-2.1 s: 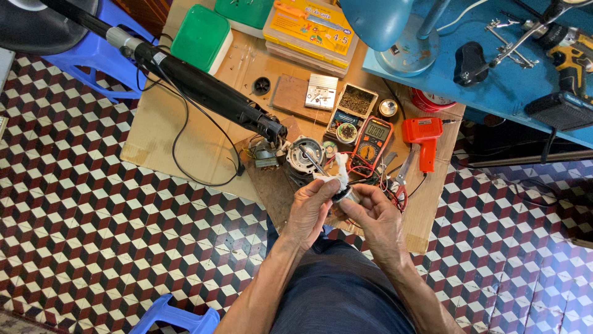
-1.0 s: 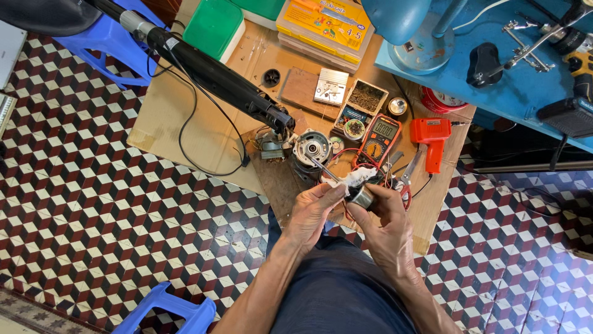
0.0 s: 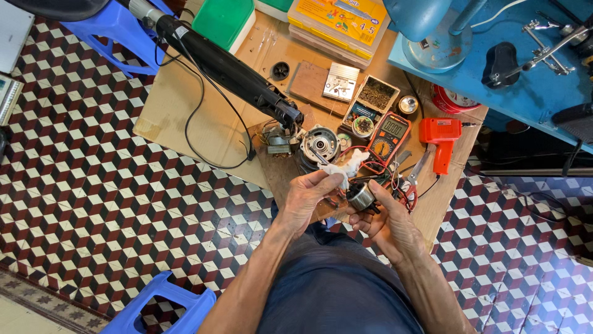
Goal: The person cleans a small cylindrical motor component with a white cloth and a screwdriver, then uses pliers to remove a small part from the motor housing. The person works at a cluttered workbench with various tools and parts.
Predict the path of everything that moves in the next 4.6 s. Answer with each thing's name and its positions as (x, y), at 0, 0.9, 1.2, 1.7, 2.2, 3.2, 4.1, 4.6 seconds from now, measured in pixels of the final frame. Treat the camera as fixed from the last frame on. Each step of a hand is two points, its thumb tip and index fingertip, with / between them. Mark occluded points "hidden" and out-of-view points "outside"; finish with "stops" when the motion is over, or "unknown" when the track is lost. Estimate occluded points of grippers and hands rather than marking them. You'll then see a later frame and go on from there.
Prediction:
metal motor rotor with shaft: (359, 196) (348, 119) (352, 107) (347, 93) (345, 88) (348, 93) (343, 110) (337, 113)
white cleaning cloth: (346, 168) (345, 106) (323, 87) (331, 85) (332, 89) (333, 90) (335, 90) (343, 103)
left hand: (335, 178)/(343, 180) (322, 112)/(330, 116) (324, 88)/(331, 91) (328, 88)/(334, 93) (334, 89)/(336, 94) (332, 84)/(340, 92) (325, 84)/(338, 92) (327, 102)/(335, 106)
right hand: (376, 187)/(359, 192) (336, 131)/(358, 112) (340, 111)/(363, 103) (333, 99)/(359, 88) (333, 96)/(357, 79) (333, 104)/(358, 84) (362, 107)/(342, 106) (357, 106)/(337, 110)

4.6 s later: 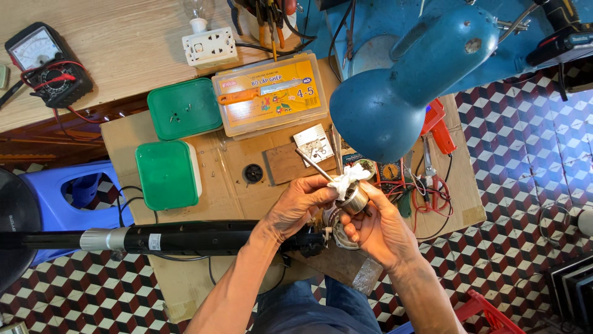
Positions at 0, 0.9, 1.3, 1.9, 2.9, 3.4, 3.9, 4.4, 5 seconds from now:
metal motor rotor with shaft: (353, 199) (365, 206) (361, 211) (374, 221) (387, 255) (379, 260) (367, 253) (352, 240) (365, 238)
white cleaning cloth: (347, 180) (346, 186) (343, 197) (353, 214) (356, 225) (373, 229) (359, 218) (342, 215) (345, 212)
left hand: (332, 190)/(340, 186) (335, 204)/(340, 198) (334, 219)/(340, 208) (348, 237)/(350, 217) (338, 235)/(347, 225) (356, 242)/(365, 237) (348, 230)/(357, 225) (335, 227)/(343, 223) (336, 226)/(342, 223)
right hand: (368, 182)/(347, 192) (360, 225)/(374, 192) (367, 235)/(370, 198) (393, 225)/(377, 214) (406, 251)/(383, 248) (398, 251)/(373, 249) (380, 240)/(360, 245) (384, 231)/(366, 228) (398, 263)/(395, 253)

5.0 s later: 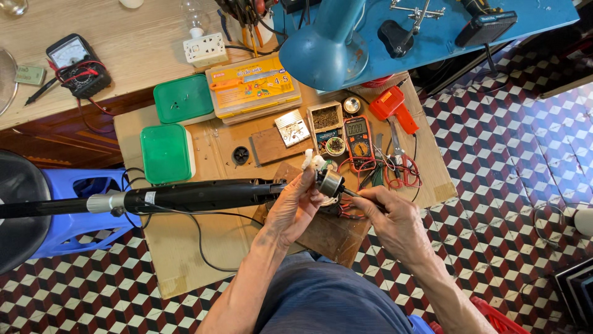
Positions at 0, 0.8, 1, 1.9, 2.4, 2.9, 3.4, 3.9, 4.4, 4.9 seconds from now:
metal motor rotor with shaft: (331, 184) (334, 182) (334, 184) (323, 162) (321, 145) (322, 147) (320, 144) (332, 147) (332, 158) (332, 169)
white cleaning cloth: (313, 162) (315, 158) (317, 158) (305, 137) (299, 118) (304, 119) (285, 124) (276, 143) (282, 132) (282, 132)
left hand: (305, 172)/(312, 173) (306, 168)/(313, 175) (308, 167)/(313, 174) (296, 148)/(300, 161) (291, 128)/(294, 137) (297, 127)/(301, 136) (282, 134)/(290, 139) (275, 146)/(273, 144) (292, 145)/(296, 138) (312, 159)/(319, 152)
right hand: (359, 202)/(358, 198) (363, 200)/(360, 206) (362, 200)/(360, 207) (345, 180)/(346, 185) (343, 159)/(334, 169) (342, 158)/(332, 170) (338, 158)/(328, 169) (351, 163)/(339, 174) (353, 172)/(340, 182) (355, 186)/(345, 191)

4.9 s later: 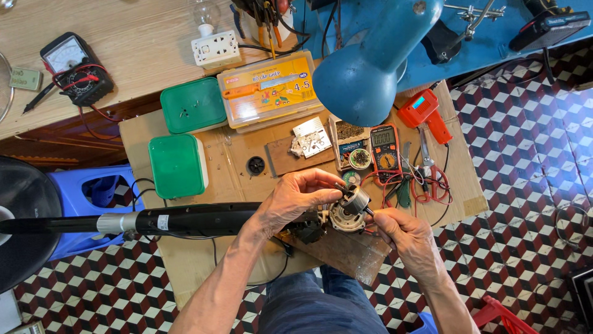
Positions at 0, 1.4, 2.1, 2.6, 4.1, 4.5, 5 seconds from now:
metal motor rotor with shaft: (356, 200) (366, 212) (378, 222) (380, 224) (371, 216) (369, 208) (367, 204)
left hand: (335, 196)/(343, 184) (318, 181)/(313, 175) (307, 151)/(306, 146) (293, 151)/(294, 145) (294, 150)/(298, 139) (279, 152)/(283, 147) (280, 159)/(282, 157)
right hand: (380, 218)/(367, 220) (390, 234)/(376, 235) (397, 245)/(384, 252) (398, 247)/(385, 258) (389, 239)/(372, 242) (388, 232)/(372, 236) (387, 230)/(371, 234)

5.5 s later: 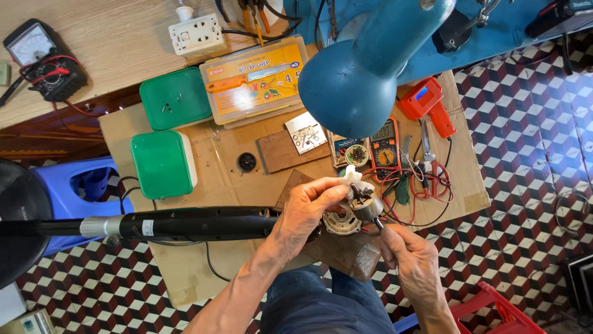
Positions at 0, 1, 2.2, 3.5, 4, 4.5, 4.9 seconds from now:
metal motor rotor with shaft: (367, 206) (388, 205) (382, 168) (391, 166) stops
white cleaning cloth: (353, 179) (369, 199) (361, 178) (370, 180) (371, 180) (369, 177) (370, 162)
left hand: (342, 189)/(352, 184) (360, 206)/(362, 202) (361, 181)/(361, 178) (368, 181)/(373, 176) (371, 179)/(374, 173) stops
right hand: (388, 231)/(374, 233) (421, 212)/(415, 205) (385, 160)/(378, 160) (395, 165)/(384, 157) (394, 163)/(386, 158) (398, 169)/(386, 165) (397, 164)/(389, 169)

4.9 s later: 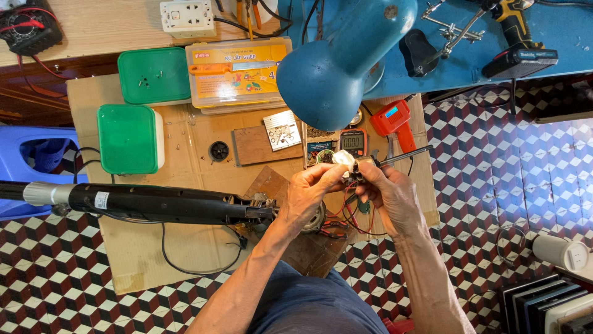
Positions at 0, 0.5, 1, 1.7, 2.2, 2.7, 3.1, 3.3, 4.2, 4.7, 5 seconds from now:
metal motor rotor with shaft: (365, 168) (359, 170) (367, 168) (362, 169) (336, 151) (333, 150) (334, 152) (333, 152) (332, 182) (333, 176) (339, 165)
white cleaning cloth: (343, 161) (341, 162) (334, 173) (321, 185) (292, 166) (288, 163) (289, 162) (289, 163) (310, 186) (306, 183) (298, 185)
left hand: (342, 176)/(346, 170) (342, 185)/(342, 173) (326, 167)/(331, 170) (338, 180)/(340, 171) (315, 159)/(311, 151) (308, 155)/(309, 148) (311, 155)/(313, 149) (312, 155)/(316, 153) (320, 162)/(325, 165) (315, 160)/(320, 156) (306, 157)/(312, 155)
right hand: (367, 166)/(360, 171) (357, 167)/(353, 176) (374, 170)/(366, 169) (365, 173)/(358, 165) (336, 155)/(331, 137) (331, 156)/(327, 136) (333, 157)/(331, 131) (332, 159)/(332, 135) (322, 191)/(338, 152) (324, 188)/(340, 143) (333, 183)/(346, 143)

